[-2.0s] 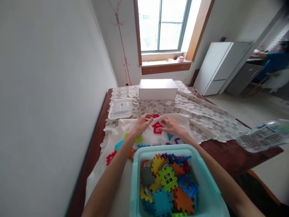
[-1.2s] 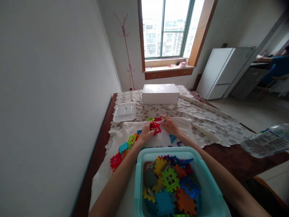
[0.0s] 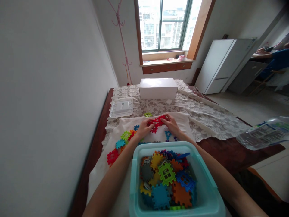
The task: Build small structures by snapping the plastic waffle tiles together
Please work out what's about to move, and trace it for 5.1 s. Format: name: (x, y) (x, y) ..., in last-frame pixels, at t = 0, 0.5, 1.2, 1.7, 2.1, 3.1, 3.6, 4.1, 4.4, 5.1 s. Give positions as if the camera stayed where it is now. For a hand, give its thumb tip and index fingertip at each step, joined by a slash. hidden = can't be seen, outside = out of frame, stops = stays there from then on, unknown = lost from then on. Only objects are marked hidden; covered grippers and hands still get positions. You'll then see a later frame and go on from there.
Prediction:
right hand: (160, 119)/(161, 118) (159, 120)/(162, 122) (159, 122)/(161, 123) (159, 122)/(162, 122) (159, 121)/(160, 121) (164, 115)/(161, 115) (159, 120)/(160, 117) (158, 120)/(161, 124) stops

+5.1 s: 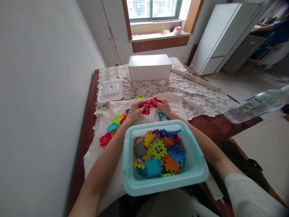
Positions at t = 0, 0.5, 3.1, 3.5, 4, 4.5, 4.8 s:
left hand: (150, 105)/(149, 104) (150, 106)/(150, 105) (150, 104)/(148, 103) (150, 105)/(147, 102) (149, 105)/(147, 104) (148, 101)/(146, 100) (139, 97)/(140, 97)
right hand: (152, 100)/(155, 106) (152, 100)/(156, 107) (147, 102)/(148, 103) (148, 101)/(149, 103) (149, 101)/(149, 103) (150, 99)/(152, 97) (152, 99)/(154, 95)

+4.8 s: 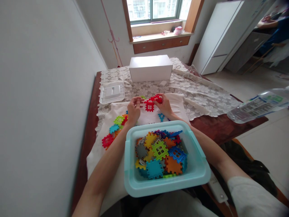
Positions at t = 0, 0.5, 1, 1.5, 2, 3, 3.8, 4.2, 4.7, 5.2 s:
small red waffle tile: (158, 99) (155, 102) (155, 102) (155, 102) (152, 101) stops
red triangular waffle tile: (125, 121) (125, 121) (125, 121) (127, 119) (136, 103) (140, 103) (142, 107) (143, 109) stops
left hand: (140, 98)/(141, 98) (129, 113)/(127, 110) (126, 122)/(126, 120) (127, 117)/(128, 116) (136, 103)/(138, 100) (142, 105)/(140, 99) (147, 107)/(144, 106) (146, 108)/(145, 106) (148, 109)/(145, 107) (149, 110)/(147, 108)
right hand: (152, 100)/(155, 96) (151, 103)/(152, 99) (150, 104)/(152, 99) (151, 103)/(153, 97) (150, 104)/(152, 98) (151, 102)/(154, 101) (150, 103)/(152, 101) (151, 102)/(153, 102) (150, 104)/(150, 104) (151, 104)/(151, 103)

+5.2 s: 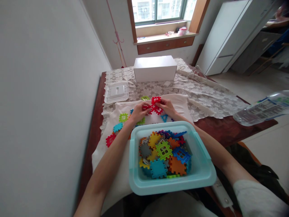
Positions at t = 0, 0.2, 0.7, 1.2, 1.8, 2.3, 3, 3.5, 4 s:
left hand: (153, 110)/(151, 108) (153, 110)/(150, 108) (153, 108)/(151, 107) (153, 108)/(150, 107) (150, 105)/(146, 105) (151, 106)/(147, 109) (153, 107)/(151, 110) (153, 108)/(152, 111) (151, 110)/(151, 114)

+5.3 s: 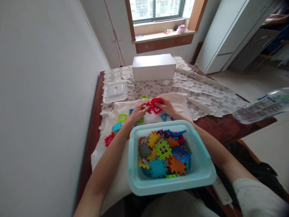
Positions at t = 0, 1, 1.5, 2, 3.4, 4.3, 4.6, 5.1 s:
left hand: (152, 107)/(152, 106) (152, 109)/(153, 107) (153, 107)/(151, 108) (154, 109)/(151, 109) (153, 109)/(150, 110) (152, 109)/(152, 109) (152, 109)/(150, 110) (152, 109)/(147, 111)
right hand: (154, 103)/(155, 103) (155, 101)/(156, 103) (153, 103)/(155, 104) (152, 104)/(155, 105) (157, 99)/(157, 100) (154, 104)/(155, 97) (154, 103)/(157, 97) (153, 104)/(156, 99)

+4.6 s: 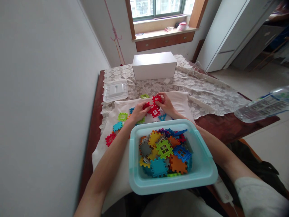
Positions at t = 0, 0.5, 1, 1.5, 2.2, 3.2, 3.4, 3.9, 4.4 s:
right hand: (155, 102)/(157, 96) (154, 103)/(156, 98) (157, 99)/(160, 94) (154, 102)/(156, 98) (156, 101)/(157, 96) (156, 101)/(156, 99) (157, 102)/(157, 97) (156, 100)/(156, 96) (159, 97)/(160, 96)

